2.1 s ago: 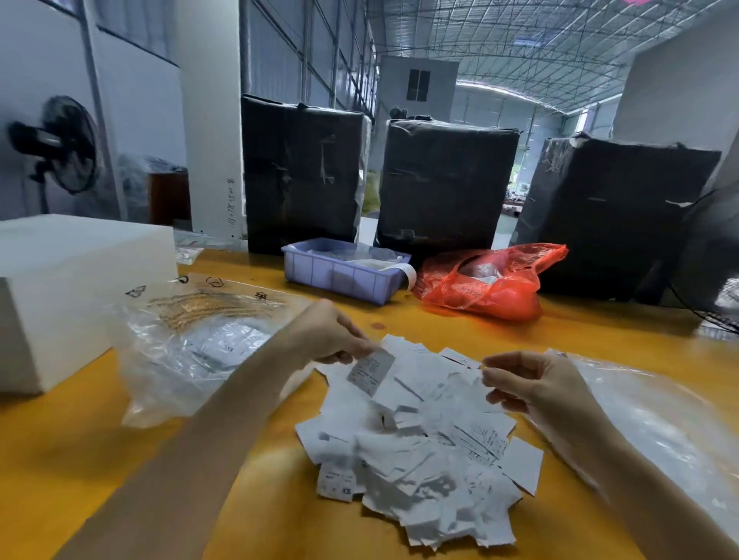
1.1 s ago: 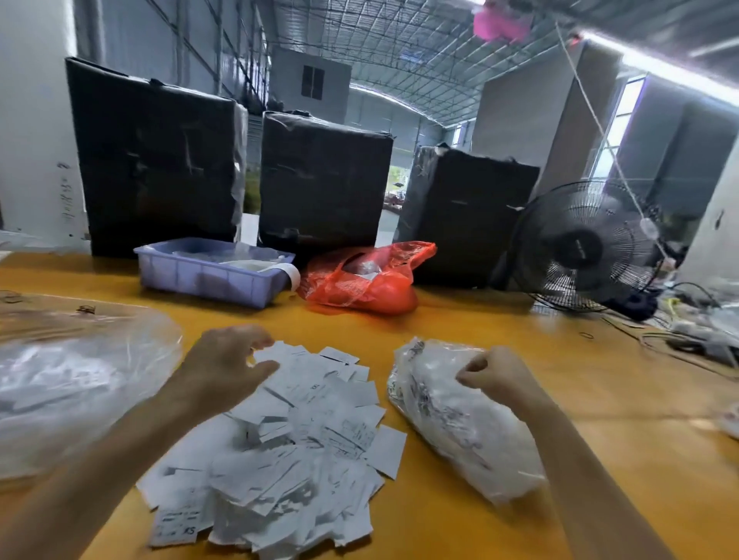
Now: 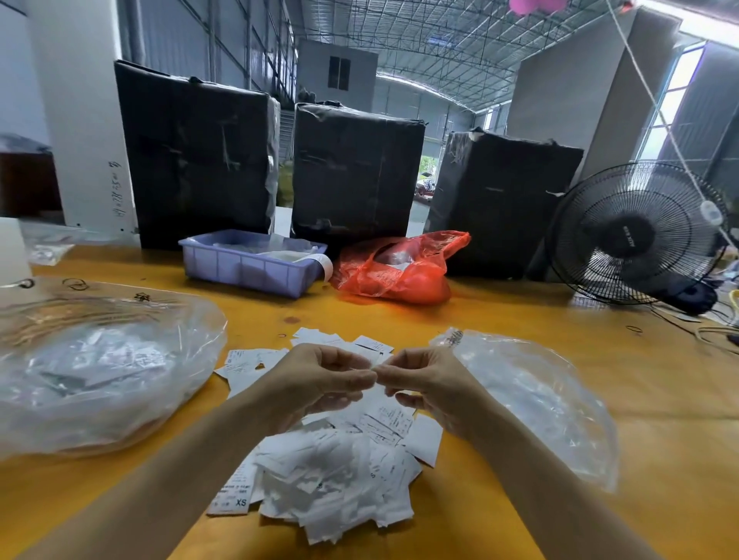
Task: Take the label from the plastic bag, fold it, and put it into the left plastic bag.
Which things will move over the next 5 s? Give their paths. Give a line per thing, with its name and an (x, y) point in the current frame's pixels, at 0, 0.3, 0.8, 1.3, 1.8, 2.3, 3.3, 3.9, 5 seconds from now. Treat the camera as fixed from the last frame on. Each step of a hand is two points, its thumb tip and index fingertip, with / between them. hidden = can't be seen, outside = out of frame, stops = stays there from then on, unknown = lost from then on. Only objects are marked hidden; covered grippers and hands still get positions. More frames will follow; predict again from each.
white printed label: hidden hidden hidden hidden hidden hidden (387, 349) (382, 371) (381, 371)
small clear plastic sleeve: (375, 372) (371, 372) (347, 372) (360, 383) (376, 376) (356, 377) (353, 369) (360, 375) (360, 375)
left hand: (377, 382)/(374, 370) (360, 375)/(350, 378) (357, 358)/(346, 342) (372, 401)/(370, 381) (357, 384)/(357, 383) (351, 368)/(340, 373) (366, 378)/(354, 368) (359, 366)/(357, 365) (359, 362)/(359, 362)
right hand: (371, 377)/(377, 380) (383, 367)/(384, 373) (334, 389)/(335, 396) (363, 388)/(358, 382) (406, 365)/(392, 365) (386, 406)/(387, 392) (378, 358)/(376, 350) (367, 385)/(370, 380) (366, 384)/(373, 384)

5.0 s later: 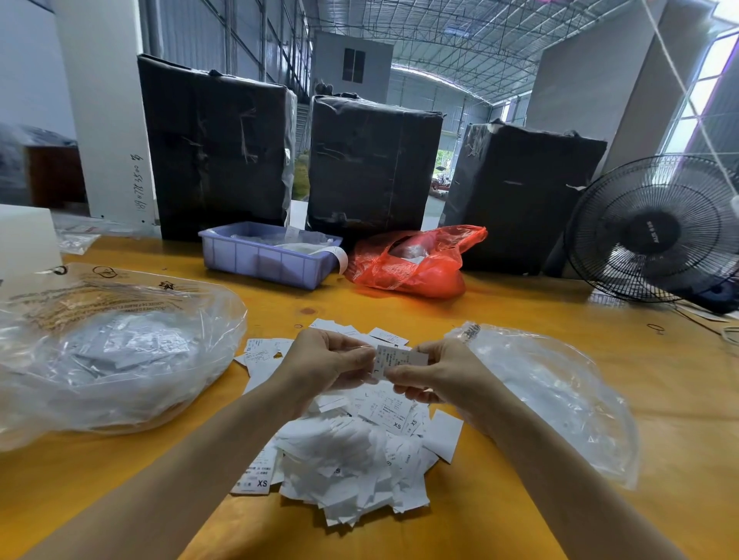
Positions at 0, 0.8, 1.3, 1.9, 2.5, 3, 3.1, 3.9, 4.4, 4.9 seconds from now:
white printed label: (398, 361) (392, 385) (408, 352) (407, 355) (397, 376) (393, 388) (387, 368) (371, 382) (367, 373) (386, 379)
small clear plastic sleeve: (378, 365) (377, 380) (382, 364) (383, 364) (384, 374) (388, 388) (387, 368) (371, 380) (367, 371) (386, 376)
left hand: (376, 352)/(376, 353) (386, 364)/(384, 368) (377, 357)/(377, 356) (377, 353)/(378, 353) (385, 359)/(386, 362) (397, 371)/(397, 384) (386, 353)/(392, 369) (381, 353)/(373, 350) (374, 338)/(369, 351) (379, 359)/(377, 362)
right hand: (383, 374)/(390, 374) (377, 402)/(387, 398) (395, 355)/(401, 365) (393, 357)/(400, 365) (384, 388)/(395, 390) (379, 391)/(395, 357) (391, 357)/(400, 342) (365, 385)/(362, 348) (371, 368)/(371, 346) (392, 353)/(385, 361)

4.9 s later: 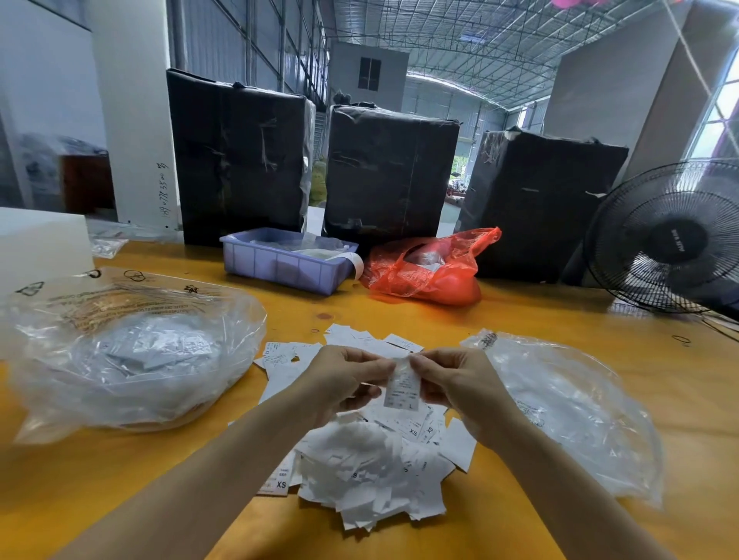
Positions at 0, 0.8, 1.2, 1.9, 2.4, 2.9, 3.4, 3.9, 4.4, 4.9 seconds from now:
small clear plastic sleeve: hidden hidden hidden hidden hidden (528, 368) (429, 396) (395, 369) (374, 348) (387, 364)
left hand: (396, 365)/(393, 368) (124, 308)/(121, 303) (301, 304)/(293, 293) (379, 382)/(382, 380) (380, 377)/(384, 374) (393, 375)/(393, 371) (423, 395)/(415, 389) (400, 379)/(390, 362) (391, 354)/(371, 346) (391, 385)/(382, 341)
right hand: (409, 360)/(402, 367) (539, 425)/(552, 410) (524, 392)/(530, 399) (541, 355)/(551, 370) (546, 402)/(542, 387) (520, 357)/(517, 357) (451, 364)/(456, 363) (522, 359)/(538, 346) (370, 387)/(377, 396) (403, 370)/(407, 368)

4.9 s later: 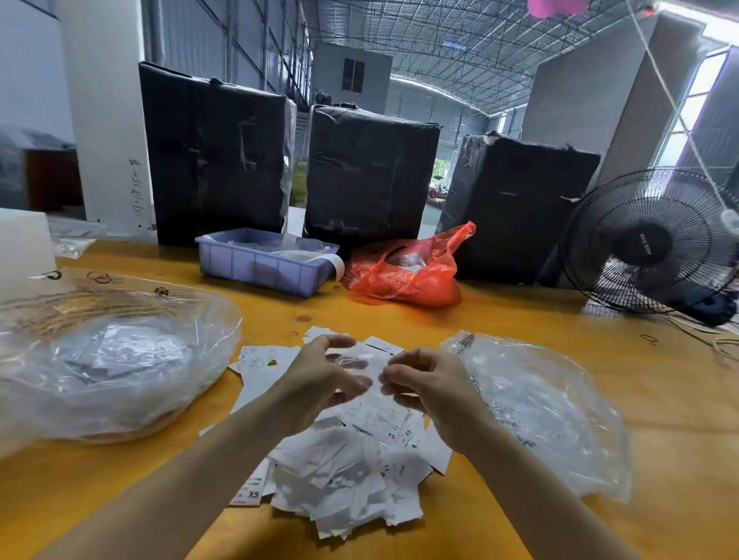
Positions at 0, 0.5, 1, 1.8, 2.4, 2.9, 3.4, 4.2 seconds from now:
white printed label: hidden hidden (398, 375) (396, 356) (393, 364) (401, 352) (383, 377) (368, 372)
small clear plastic sleeve: (365, 367) (367, 385) (359, 370) (361, 367) (366, 367) (369, 373) (375, 379) (368, 370)
left hand: (368, 388)/(360, 344) (366, 383)/(353, 378) (370, 383)/(355, 360) (382, 388)/(368, 366) (373, 368)/(363, 356) (376, 369)/(368, 356) (378, 371)/(371, 364) (370, 349)/(368, 354)
right hand: (381, 373)/(384, 371) (383, 418)/(392, 391) (401, 369)/(406, 378) (396, 353)/(399, 353) (393, 362)/(398, 363) (399, 349)/(405, 349) (379, 378)/(388, 375) (373, 363)/(379, 332)

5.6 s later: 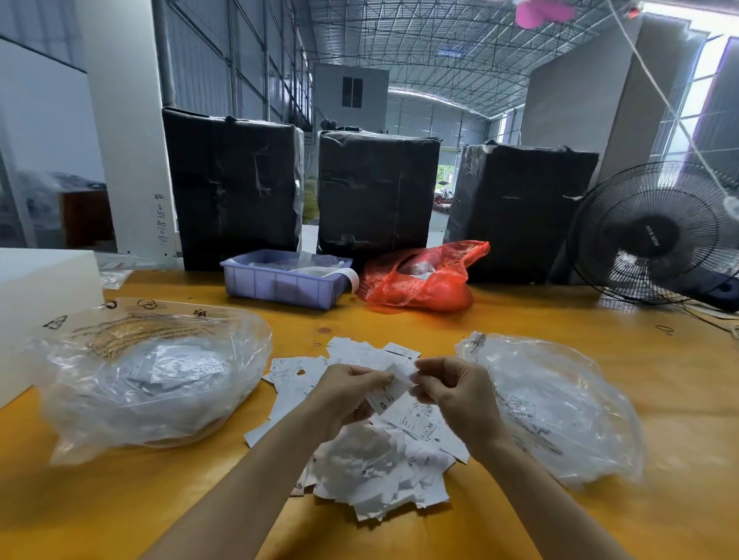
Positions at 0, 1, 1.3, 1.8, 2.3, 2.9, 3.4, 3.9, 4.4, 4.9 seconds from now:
small clear plastic sleeve: hidden hidden hidden hidden (384, 402) (395, 395) (405, 389) (390, 393) (378, 377) (384, 377)
left hand: (393, 375)/(392, 383) (269, 318)/(269, 309) (366, 393)/(377, 393) (378, 403)/(391, 399) (388, 350)/(400, 391) (399, 411)/(390, 383) (392, 386)/(388, 393) (388, 389)/(377, 387) (381, 376)/(371, 357) (385, 381)/(369, 357)
right hand: (422, 376)/(414, 364) (509, 397)/(522, 392) (517, 381)/(522, 387) (530, 354)/(529, 363) (397, 382)/(395, 389) (406, 391)/(411, 369) (425, 376)/(420, 374) (400, 416)/(408, 392) (403, 389)/(395, 388) (397, 377)/(397, 386)

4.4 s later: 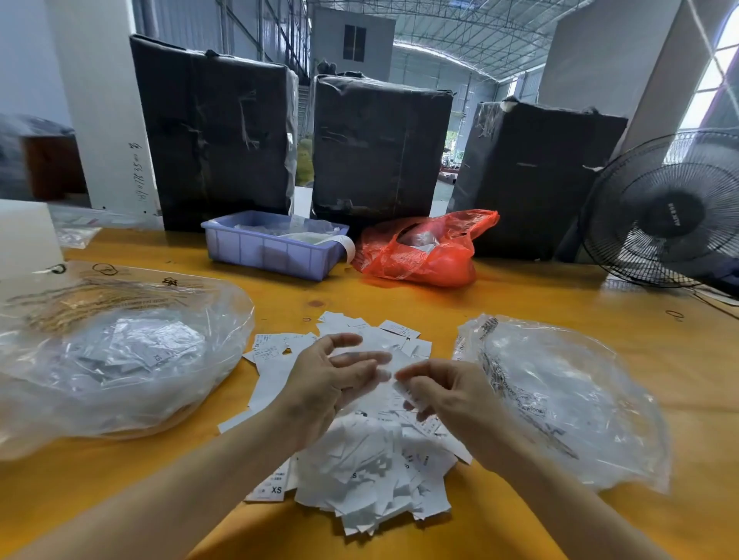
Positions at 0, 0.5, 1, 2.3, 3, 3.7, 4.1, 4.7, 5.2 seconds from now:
white printed label: (409, 393) (416, 392) (413, 358) (427, 362) (413, 384) (377, 389) (372, 390) (308, 331) hidden
small clear plastic sleeve: (374, 365) (381, 365) (380, 373) (385, 380) (395, 385) (377, 387) (372, 388) (308, 331) hidden
left hand: (378, 365)/(366, 341) (383, 370)/(365, 341) (383, 368)/(380, 367) (395, 389)/(381, 373) (392, 379)/(391, 376) (384, 361)/(385, 363) (377, 357)/(380, 361) (321, 318)/(313, 310) (130, 325)/(134, 313)
right hand: (402, 379)/(394, 379) (397, 367)/(396, 378) (409, 386)/(412, 343) (407, 357)/(416, 360) (392, 387)/(400, 385) (384, 380)/(385, 357) (389, 378)/(387, 355) (422, 358)/(420, 344) (551, 397)/(581, 397)

